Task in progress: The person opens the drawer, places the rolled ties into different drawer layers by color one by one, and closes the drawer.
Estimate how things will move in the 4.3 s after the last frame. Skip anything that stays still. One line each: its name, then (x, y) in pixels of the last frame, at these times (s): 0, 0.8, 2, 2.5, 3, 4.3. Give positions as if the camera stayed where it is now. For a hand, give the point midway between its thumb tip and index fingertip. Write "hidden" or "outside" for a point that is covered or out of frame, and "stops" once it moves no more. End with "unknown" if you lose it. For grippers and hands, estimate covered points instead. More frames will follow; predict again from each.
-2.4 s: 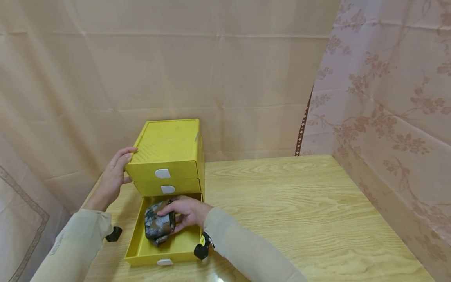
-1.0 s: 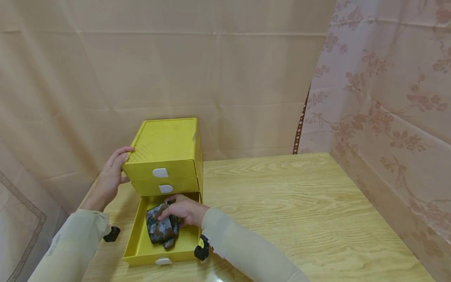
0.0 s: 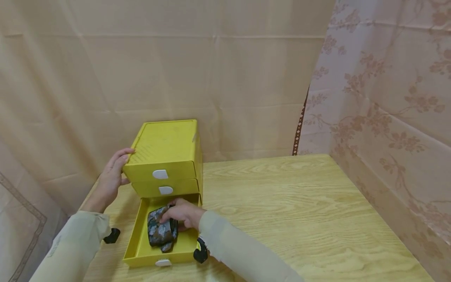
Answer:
right hand: (163, 216) (162, 219) (166, 216) (163, 216) (165, 215) (160, 206)

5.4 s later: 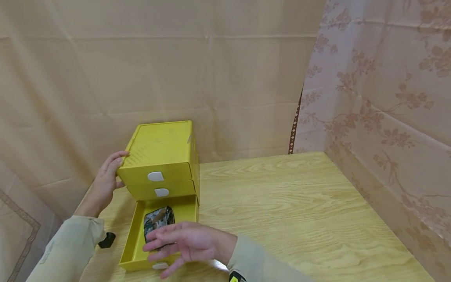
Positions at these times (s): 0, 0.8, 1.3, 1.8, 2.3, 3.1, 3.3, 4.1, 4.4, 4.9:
right hand: (153, 239) (146, 269) outside (157, 275) (157, 273) (156, 273) (156, 272) (158, 267) (160, 262) (160, 256)

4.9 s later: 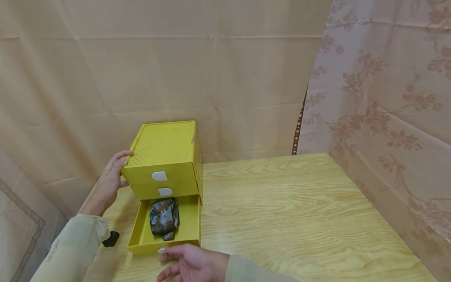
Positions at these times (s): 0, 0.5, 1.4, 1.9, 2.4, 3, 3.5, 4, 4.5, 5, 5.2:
yellow plastic drawer with white handle: (167, 224) (167, 222) (168, 219) (168, 214) (169, 211) (169, 208) (169, 207) (170, 206) (171, 204) stops
right hand: (163, 256) (162, 250) (163, 240) (165, 228) (166, 220) (167, 217) (168, 215) (168, 212) (169, 208) stops

